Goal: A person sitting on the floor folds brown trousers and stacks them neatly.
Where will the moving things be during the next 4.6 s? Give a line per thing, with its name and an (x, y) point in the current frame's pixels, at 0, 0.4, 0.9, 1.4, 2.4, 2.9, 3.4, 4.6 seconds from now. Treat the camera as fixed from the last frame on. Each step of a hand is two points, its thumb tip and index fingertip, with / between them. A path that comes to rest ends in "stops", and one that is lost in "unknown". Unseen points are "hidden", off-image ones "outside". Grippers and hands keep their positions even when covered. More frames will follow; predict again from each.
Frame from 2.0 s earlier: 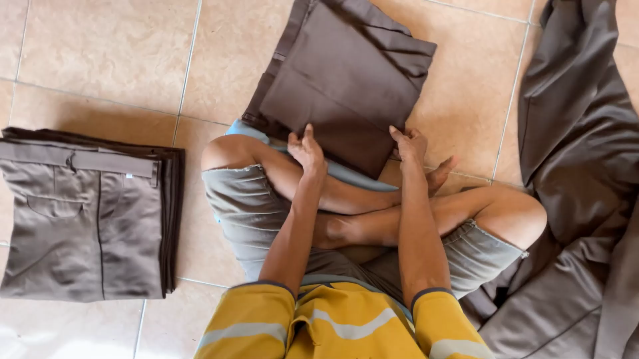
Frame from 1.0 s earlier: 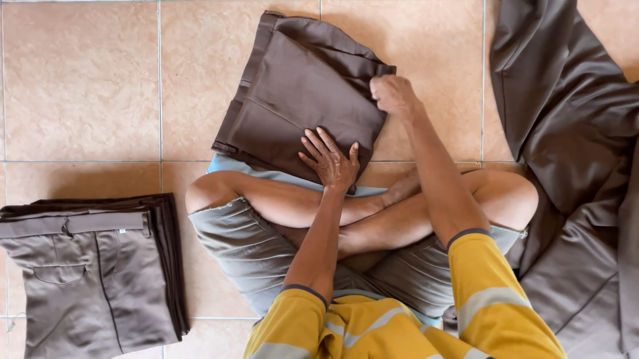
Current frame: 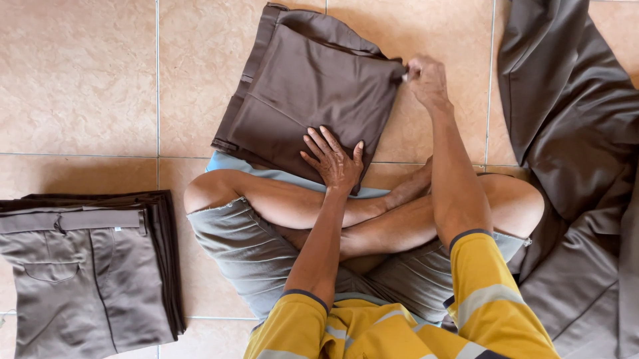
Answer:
brown trousers: (306, 95) (305, 94) (309, 97) (313, 93) (321, 91) (229, 77) (318, 90) (339, 74)
left hand: (361, 141)/(322, 128) (361, 142)/(321, 129) (364, 145)/(322, 128) (257, 110)/(235, 108) (266, 110)/(249, 105) (271, 49)/(264, 25) (357, 181)/(351, 153) (286, 127)/(274, 123)
right hand: (418, 70)/(409, 74) (393, 72)/(404, 78) (369, 118)/(388, 109) (359, 146)/(378, 142) (378, 122)/(394, 127) (374, 124)/(383, 137) (361, 129)/(366, 146) (349, 133)/(366, 108)

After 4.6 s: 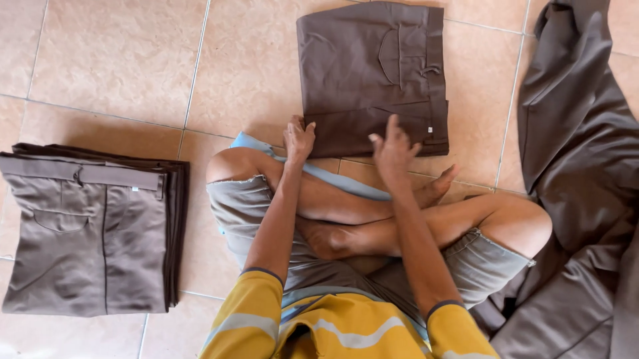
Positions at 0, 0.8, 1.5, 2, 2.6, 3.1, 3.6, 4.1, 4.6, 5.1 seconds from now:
brown trousers: (372, 82) (377, 81) (375, 90) (377, 92) (366, 88) (359, 81) (354, 84) (352, 90) (355, 83) (357, 91)
left hand: (313, 123)/(302, 118) (293, 90)/(290, 86) (289, 106)/(276, 106) (322, 125)/(287, 114) (366, 129)/(347, 101) (364, 104)/(339, 81) (364, 139)/(350, 101) (345, 131)/(309, 100) (338, 120)/(304, 99) (324, 119)/(290, 97)
right hand: (375, 137)/(396, 116) (375, 189)/(381, 173) (378, 184)/(381, 180) (377, 181)/(380, 181) (370, 157)/(364, 155) (377, 157)/(369, 158) (407, 144)/(409, 136) (406, 144)/(414, 148) (378, 123)/(399, 106) (413, 122)/(419, 127)

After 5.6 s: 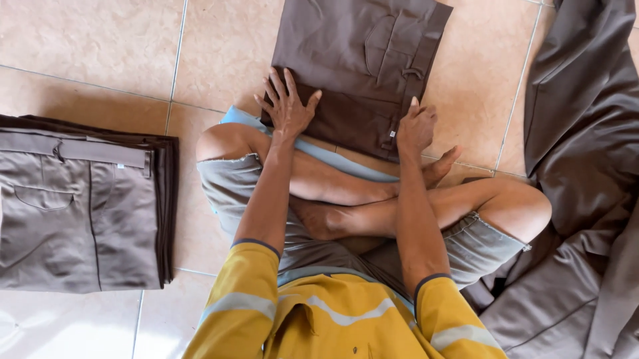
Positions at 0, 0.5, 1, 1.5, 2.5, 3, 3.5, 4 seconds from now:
brown trousers: (354, 70) (356, 65) (353, 65) (360, 62) (0, 202) (66, 224) (51, 226) (49, 209)
left hand: (320, 91)/(285, 69) (322, 80)/(286, 58) (286, 63)/(259, 58) (293, 75)/(284, 63) outside (85, 285)/(95, 290) (102, 276)/(68, 278) (96, 272)/(65, 273)
right hand: (417, 99)/(422, 112) (386, 98)/(411, 81) (412, 94)/(439, 93) (410, 91)/(424, 86) (55, 103)/(91, 95) (104, 145)/(100, 136) (79, 151)/(55, 148) (84, 150)/(61, 147)

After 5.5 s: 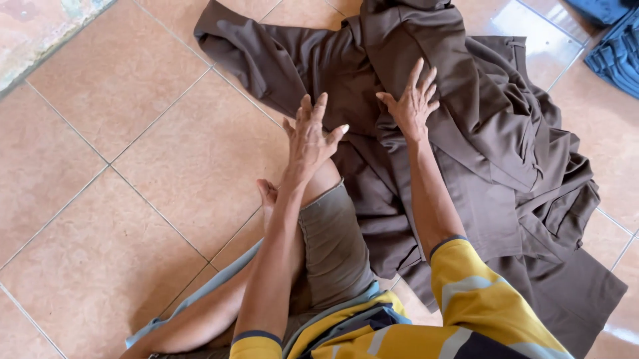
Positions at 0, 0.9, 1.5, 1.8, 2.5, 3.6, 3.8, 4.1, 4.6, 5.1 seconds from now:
brown trousers: (439, 100) (422, 101) (358, 118) (233, 121) (173, 227) (134, 260) (143, 259) (147, 277) (177, 244) (165, 254)
left hand: (346, 128)/(324, 94) (383, 116)/(353, 105) (313, 126)/(300, 107) (160, 141)/(125, 130) (213, 257)/(159, 255) (136, 298)/(113, 292) (176, 283)/(157, 291) (83, 339)/(101, 344) (160, 265)/(161, 270) (161, 272)/(139, 267)
right hand: (376, 91)/(423, 61) (364, 182)/(361, 172) (355, 161)/(371, 125) (266, 135)/(270, 116) (221, 172)/(234, 152) (203, 220)/(208, 211) (202, 208)/(210, 187) (207, 199)/(214, 190) (212, 196)/(212, 188) (190, 248)/(179, 231)

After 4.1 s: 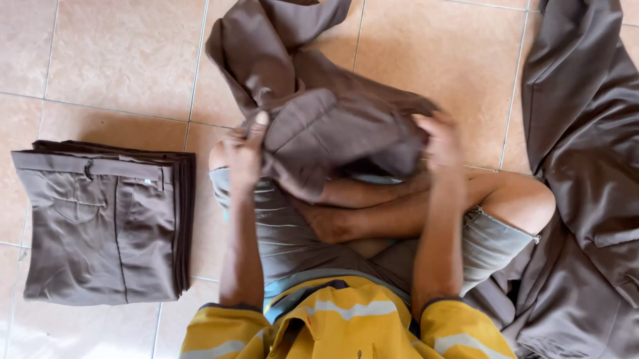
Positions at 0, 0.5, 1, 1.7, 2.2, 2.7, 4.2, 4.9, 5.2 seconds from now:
brown trousers: (324, 115) (338, 109) (340, 112) (353, 114) (359, 111) (360, 107) (355, 103) (352, 115) (311, 104)
left hand: (269, 109)/(273, 128) (307, 107)/(298, 108) (330, 122)/(319, 98) (370, 150)/(347, 106) (379, 133)/(372, 110) (387, 136)/(379, 103) (284, 55)/(285, 46) (401, 116)/(396, 89) (222, 75)/(219, 73)
right hand: (415, 115)/(422, 112) (413, 114)/(418, 108) (359, 130)/(371, 110) (445, 101)/(440, 115) (390, 124)/(389, 101) (388, 130)/(382, 114) (420, 107)/(418, 102) (411, 101)/(405, 86) (360, 159)/(375, 134)

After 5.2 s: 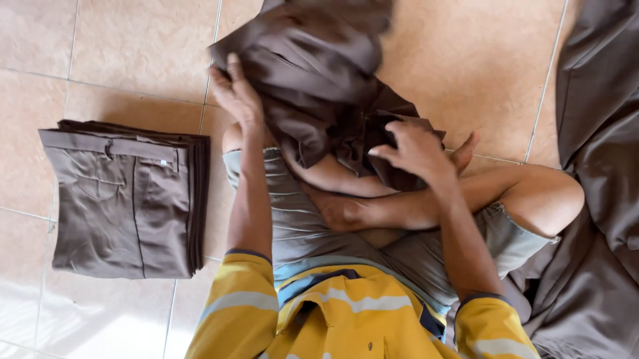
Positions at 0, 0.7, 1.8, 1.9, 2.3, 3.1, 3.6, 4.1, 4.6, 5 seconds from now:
brown trousers: (324, 90) (359, 89) (388, 81) (374, 79) (370, 78) (395, 79) (403, 70) (400, 72) (395, 65) (389, 79)
left hand: (234, 58)/(232, 55) (216, 76)/(214, 76) (245, 76)/(252, 83) (226, 72)/(231, 81) (215, 80)/(221, 83) (239, 65)/(236, 69) (237, 73)/(242, 74) (241, 71)/(244, 74) (235, 71)/(241, 75) (229, 77)/(230, 78)
right hand: (373, 148)/(390, 122) (450, 114)/(465, 107) (432, 128)/(439, 121) (438, 114)/(445, 106) (398, 85)/(416, 77) (519, 71)/(545, 68) (400, 136)/(419, 106) (453, 100)/(474, 88) (417, 114)/(411, 103) (397, 132)/(397, 138)

